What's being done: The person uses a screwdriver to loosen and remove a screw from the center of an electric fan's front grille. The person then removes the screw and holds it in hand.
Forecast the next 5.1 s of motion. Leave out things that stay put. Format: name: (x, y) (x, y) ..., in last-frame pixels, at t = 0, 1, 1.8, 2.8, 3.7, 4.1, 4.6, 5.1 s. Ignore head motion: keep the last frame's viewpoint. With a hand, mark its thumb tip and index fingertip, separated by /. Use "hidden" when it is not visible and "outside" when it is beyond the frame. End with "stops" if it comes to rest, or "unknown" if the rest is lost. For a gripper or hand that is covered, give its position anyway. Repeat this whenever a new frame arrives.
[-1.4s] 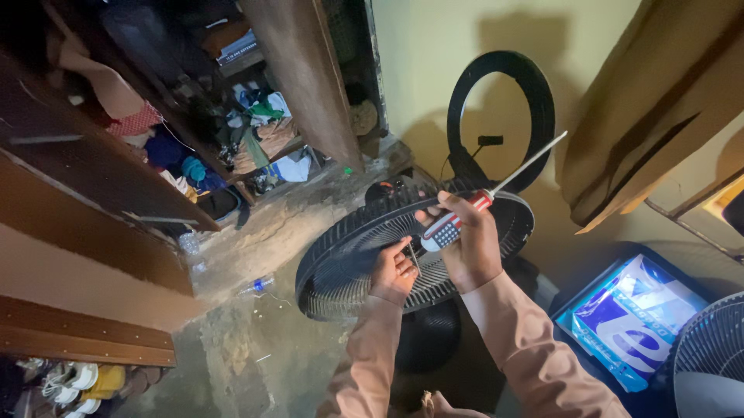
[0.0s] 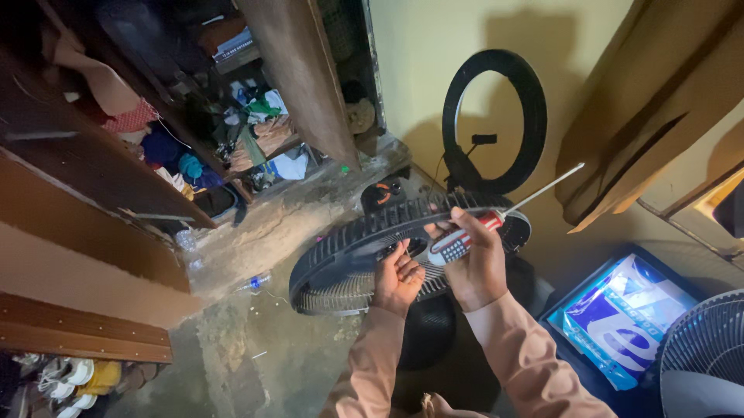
screwdriver with stars-and-stripes handle: (496, 218) (484, 199) (483, 203) (427, 308) (419, 240) (421, 232) (426, 232) (431, 233)
left hand: (398, 244)/(405, 243) (396, 240)/(415, 241) (394, 280)/(395, 301) (357, 177)/(352, 205) (363, 185)/(363, 191) (366, 182)/(365, 185) (375, 188)/(370, 215) (374, 198)/(373, 228)
right hand: (458, 211)/(454, 214) (456, 194)/(451, 202) (456, 196)/(450, 207) (428, 328)/(429, 300) (401, 232)/(397, 231) (406, 226)/(403, 229) (408, 223)/(409, 232) (416, 233)/(410, 234)

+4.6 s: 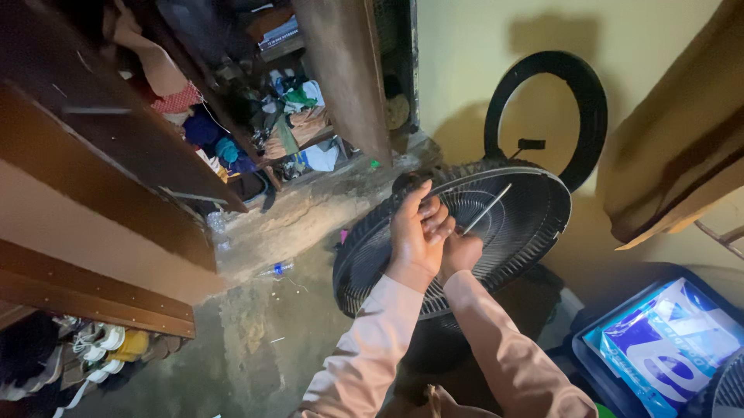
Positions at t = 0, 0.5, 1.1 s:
screwdriver with stars-and-stripes handle: (463, 235) (468, 236) (482, 262)
left hand: (425, 184)/(418, 211) (424, 194)/(419, 225) (409, 196)/(408, 220)
right hand: (446, 224)/(445, 233) (452, 235)/(445, 235) (465, 260)/(457, 257)

